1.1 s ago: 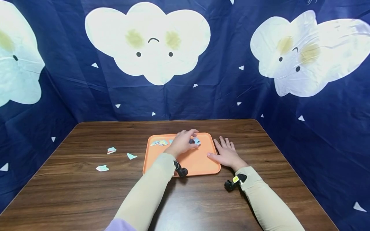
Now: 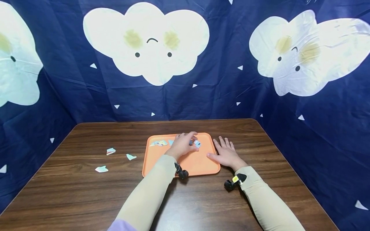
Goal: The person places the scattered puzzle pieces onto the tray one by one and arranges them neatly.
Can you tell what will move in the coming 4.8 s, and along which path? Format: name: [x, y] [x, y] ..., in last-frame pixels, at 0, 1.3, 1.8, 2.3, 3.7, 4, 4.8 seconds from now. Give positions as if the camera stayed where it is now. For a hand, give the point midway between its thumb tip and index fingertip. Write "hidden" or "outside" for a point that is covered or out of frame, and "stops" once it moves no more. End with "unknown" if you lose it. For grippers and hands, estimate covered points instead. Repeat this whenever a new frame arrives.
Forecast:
pale blue-green puzzle piece: [102, 169] [102, 169] [102, 169] hidden [102, 169] [103, 169] [123, 160]
left hand: [194, 142] [160, 132] [137, 135] [116, 145] [100, 170] [101, 170] [120, 162]

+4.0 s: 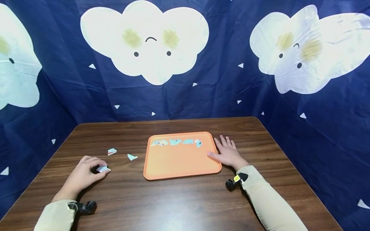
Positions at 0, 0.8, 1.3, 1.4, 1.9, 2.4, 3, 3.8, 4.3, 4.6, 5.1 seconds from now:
pale blue-green puzzle piece: [103, 169] [124, 161] [139, 157] [141, 156] [149, 153] [159, 149] [165, 147] [165, 151] stops
left hand: [102, 170] [121, 163] [136, 158] [138, 157] [147, 154] [157, 150] [164, 149] [164, 152] [165, 152] [158, 147] [133, 145]

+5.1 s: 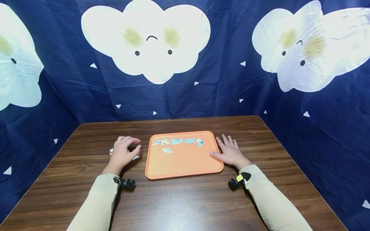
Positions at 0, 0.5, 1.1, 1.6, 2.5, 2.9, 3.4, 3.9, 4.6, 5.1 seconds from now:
blue puzzle piece with red stripe: [112, 151] [112, 151] [107, 151] [107, 152] [108, 152] [113, 153] [116, 151] [128, 146] [144, 145] [155, 145]
left hand: [134, 145] [113, 151] [102, 151] [103, 151] [104, 153] [107, 152] [110, 153] [122, 147] [140, 146] [151, 146]

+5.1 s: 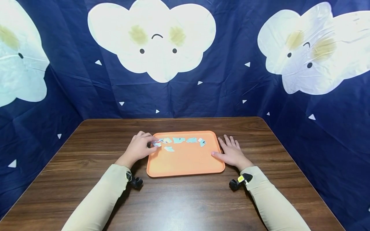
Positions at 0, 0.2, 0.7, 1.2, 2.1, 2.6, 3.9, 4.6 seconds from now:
blue puzzle piece with red stripe: [157, 144] [161, 143] [171, 145] [177, 147] stops
left hand: [153, 145] [156, 145] [166, 146] [173, 148] [175, 150] [156, 144] [131, 156] [130, 156]

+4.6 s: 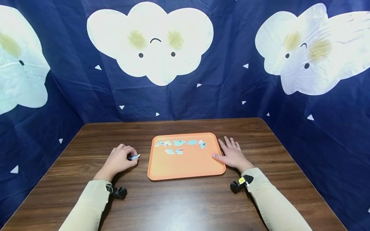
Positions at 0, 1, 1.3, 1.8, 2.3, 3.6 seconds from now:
light blue triangular puzzle piece: [135, 157] [141, 151] [146, 148] [156, 146] [170, 146] [194, 149]
left hand: [131, 159] [137, 153] [142, 150] [154, 148] [168, 148] [192, 151]

